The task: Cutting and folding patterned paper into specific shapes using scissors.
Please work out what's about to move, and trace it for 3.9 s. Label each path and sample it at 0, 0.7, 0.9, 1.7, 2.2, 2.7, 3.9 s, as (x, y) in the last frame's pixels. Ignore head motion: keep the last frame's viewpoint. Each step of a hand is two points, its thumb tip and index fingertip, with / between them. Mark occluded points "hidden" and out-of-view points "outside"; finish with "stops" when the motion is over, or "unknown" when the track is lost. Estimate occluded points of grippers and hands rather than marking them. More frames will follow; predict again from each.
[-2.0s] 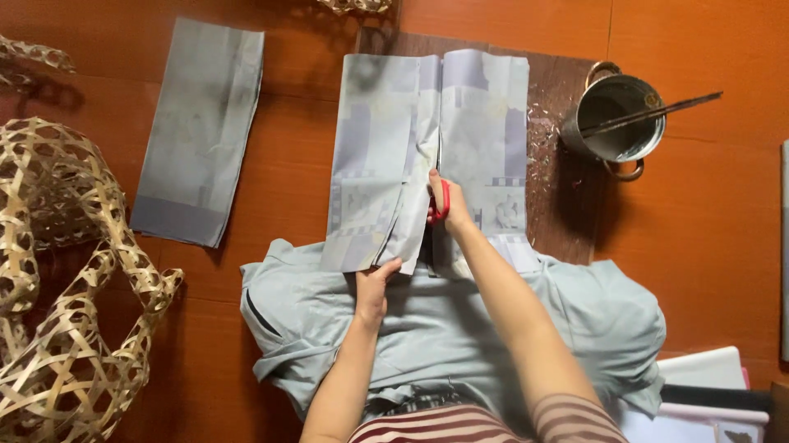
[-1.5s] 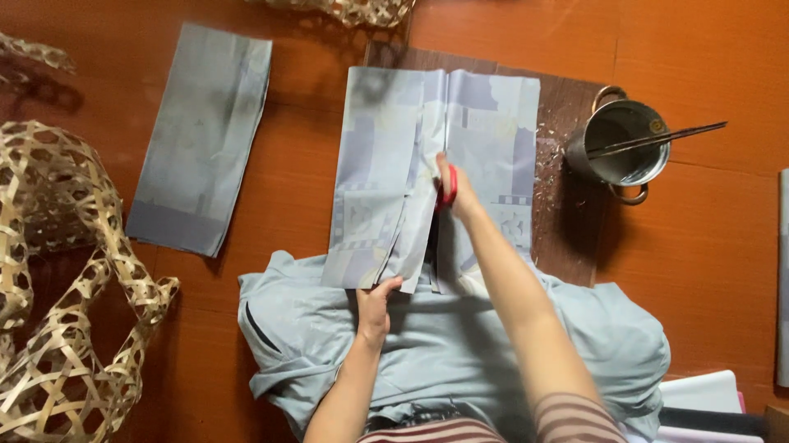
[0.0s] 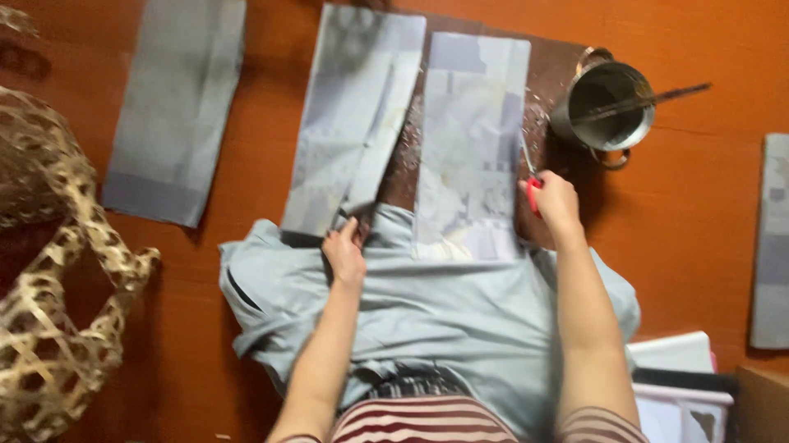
red-handled scissors: (531, 185) (560, 216) stops
grey patterned paper piece: (471, 148) (456, 141) (457, 140) (461, 142) (466, 159) (465, 173) (459, 174)
left hand: (353, 219)/(350, 222) (405, 213)/(397, 207) (413, 215)/(394, 199) (414, 229)/(398, 202) (415, 245)/(411, 217) (424, 234)/(421, 200) (420, 210)/(404, 202)
right hand: (520, 180)/(538, 179) (492, 206)/(507, 177) (494, 212)/(502, 178) (504, 211)/(507, 179) (505, 207)/(498, 191) (504, 212)/(498, 202) (501, 207)/(502, 189)

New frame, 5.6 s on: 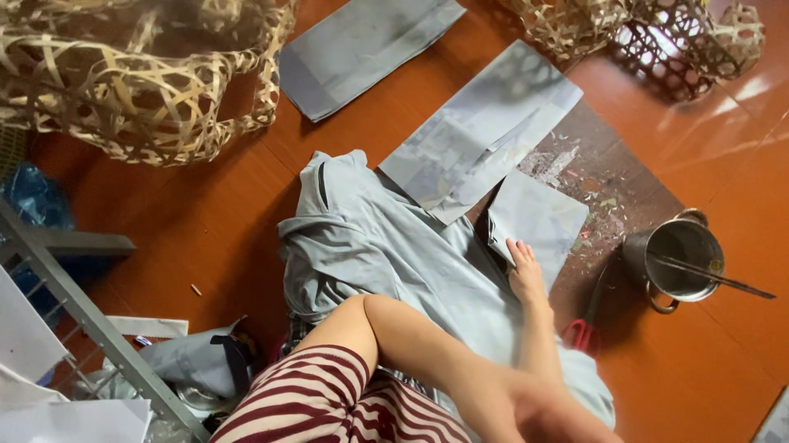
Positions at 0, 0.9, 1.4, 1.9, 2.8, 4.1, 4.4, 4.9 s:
red-handled scissors: (584, 320) (584, 320) (584, 320) (589, 323) (578, 367) (528, 340) (527, 322) (515, 314)
grey patterned paper piece: (538, 224) (551, 216) (505, 267) (485, 220) (451, 229) (479, 266) (485, 274) (490, 272)
left hand: outside (560, 424)/(571, 435) (479, 256)/(507, 244) (445, 203)/(446, 199) (416, 177)/(421, 168) (475, 226)/(480, 228) (475, 238)/(491, 236) (488, 257)/(495, 253)
right hand: (510, 267)/(509, 239) (529, 261)/(527, 233) (524, 284)/(517, 247) (571, 341)/(584, 341) (611, 407)/(541, 356) (520, 358)/(506, 349) (540, 351)/(505, 320) (511, 325)/(493, 315)

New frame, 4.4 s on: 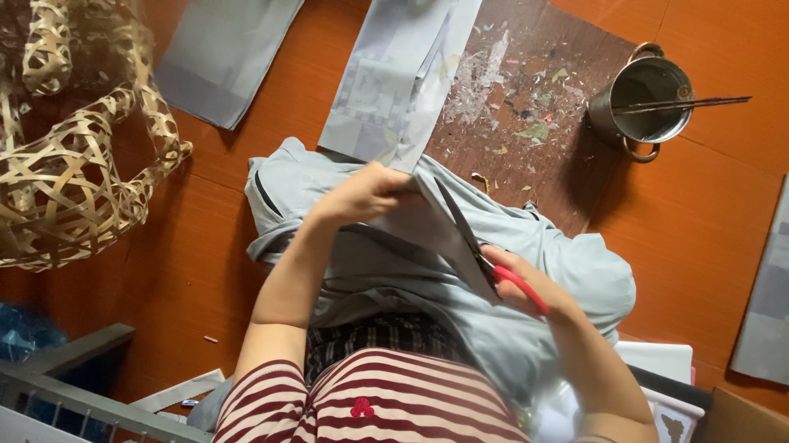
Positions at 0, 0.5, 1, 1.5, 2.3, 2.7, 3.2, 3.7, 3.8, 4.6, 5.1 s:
red-handled scissors: (486, 263) (479, 250) (477, 238) (502, 205) (452, 234) (396, 288) (428, 256) (532, 175) (545, 188) stops
grey patterned paper piece: (432, 228) (437, 223) (438, 203) (411, 241) (429, 222) (418, 225) (424, 217) (445, 226) (446, 231) (421, 284) (418, 304)
left hand: (407, 196)/(422, 187) (429, 208)/(435, 200) (413, 195)/(429, 156) (416, 196)/(423, 152) (398, 186)/(409, 182) (391, 173)/(408, 186) (405, 193)/(410, 177) (406, 212)/(416, 194) (410, 221)/(422, 205) (417, 263)/(431, 246) (408, 298)/(425, 281)
right hand: (504, 291)/(470, 263) (477, 265)/(463, 256) (470, 233)/(470, 212) (482, 221)/(488, 196) (468, 229)/(464, 214) (407, 287)/(395, 275) (440, 256)/(431, 241) (520, 179)/(531, 164) (503, 187)/(510, 165) (467, 268)/(475, 271) (442, 318)/(456, 311)

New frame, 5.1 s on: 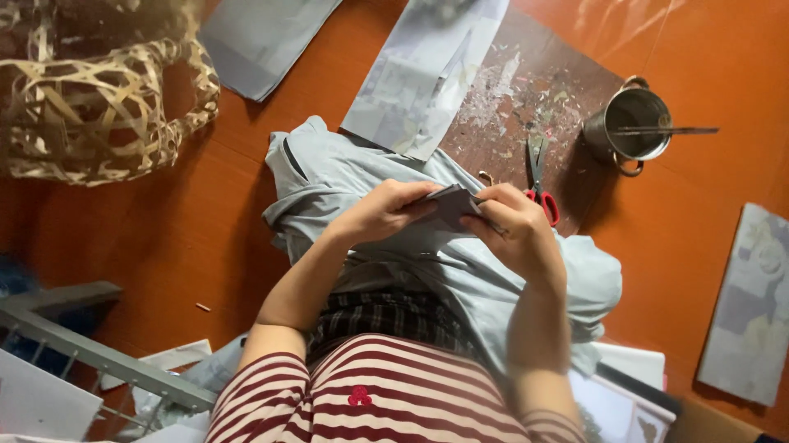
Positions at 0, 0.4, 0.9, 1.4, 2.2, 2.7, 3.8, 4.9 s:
grey patterned paper piece: (444, 212) (461, 200) (408, 192) (395, 174) (383, 194) (403, 182) (416, 225) (411, 132)
left hand: (435, 209)/(451, 194) (388, 199)/(404, 177) (351, 178)/(356, 159) (326, 173)/(327, 149) (317, 187)/(323, 174) (335, 178)/(332, 166) (322, 221)/(349, 212) (403, 166)/(406, 163)
right hand: (465, 222)/(478, 214) (530, 185)/(533, 178) (469, 182)/(465, 176) (446, 198)/(443, 188) (467, 199)/(445, 179) (454, 180)/(448, 171) (477, 201)/(465, 194) (500, 176)/(497, 177)

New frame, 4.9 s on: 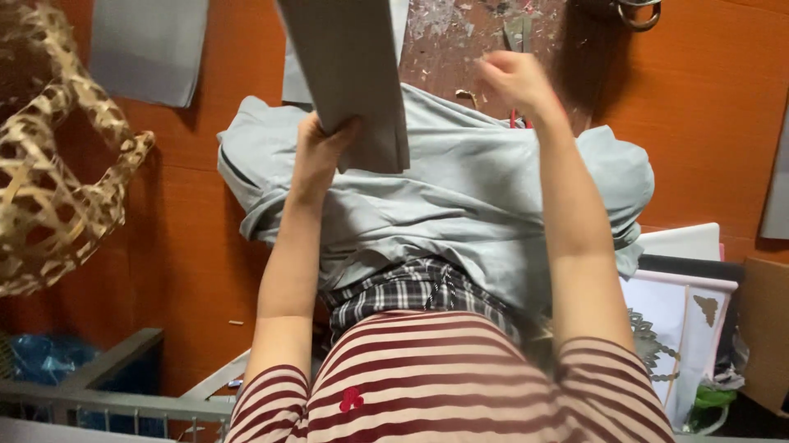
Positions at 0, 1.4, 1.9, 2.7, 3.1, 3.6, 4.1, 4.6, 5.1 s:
red-handled scissors: (519, 55) (467, 186) (464, 176) (429, 172) (444, 150) (461, 146) (556, 84) (533, 93) (548, 95)
grey patterned paper piece: (351, 76) (435, 103) (419, 91) (439, 105) (473, 90) (485, 82) (471, 52) (469, 57) (514, 109)
left hand: (358, 126)/(360, 119) (385, 168)/(391, 154) (415, 153)/(419, 146) (386, 117)/(389, 112) (427, 125)/(428, 138) (446, 122)/(440, 134) (423, 108)/(428, 103) (424, 115)/(427, 111) (417, 132)/(439, 126)
right hand: (491, 76)/(488, 76) (458, 196)/(462, 190) (442, 158)/(431, 160) (417, 154)/(425, 182) (433, 147)/(425, 160) (446, 139)/(439, 142) (540, 69)/(555, 49) (537, 66)/(542, 65) (580, 97)/(574, 81)

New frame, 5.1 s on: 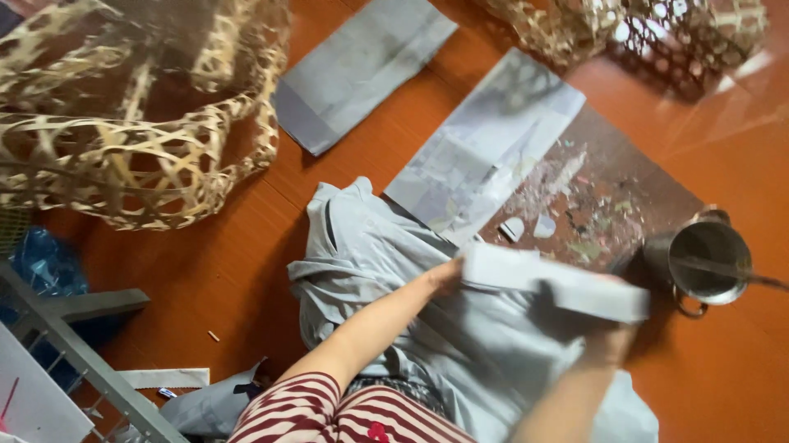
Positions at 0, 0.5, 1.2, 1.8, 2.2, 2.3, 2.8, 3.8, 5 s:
grey patterned paper piece: (552, 285) (728, 402) (691, 386) stops
arch-shaped folded paper scrap: (512, 229) (512, 229) (512, 229) (512, 229) (516, 234) (522, 234) (546, 240) (554, 283) (691, 355)
rounded lilac paper scrap: (544, 226) (544, 226) (544, 226) (544, 226) (544, 226) (544, 226) (551, 236) (562, 284) (698, 355)
small grey paper scrap: hidden (530, 247) (527, 266) (561, 241) (519, 238) (526, 238) (547, 241) (555, 283) (694, 355)
left hand: (483, 256)/(499, 261) (473, 365)/(463, 367) (488, 325)/(490, 327) (477, 286)/(476, 284) (477, 287)/(475, 285) (477, 286)/(475, 284) (477, 289)/(476, 286) outside (448, 265)/(442, 258)
right hand: (617, 298)/(615, 286) (744, 426)/(748, 399) (517, 275)/(551, 257) (551, 241)/(560, 234) (505, 239)/(520, 225) (517, 241)/(528, 228) (554, 251)/(555, 239) (553, 287)/(556, 281) (698, 345)/(700, 344)

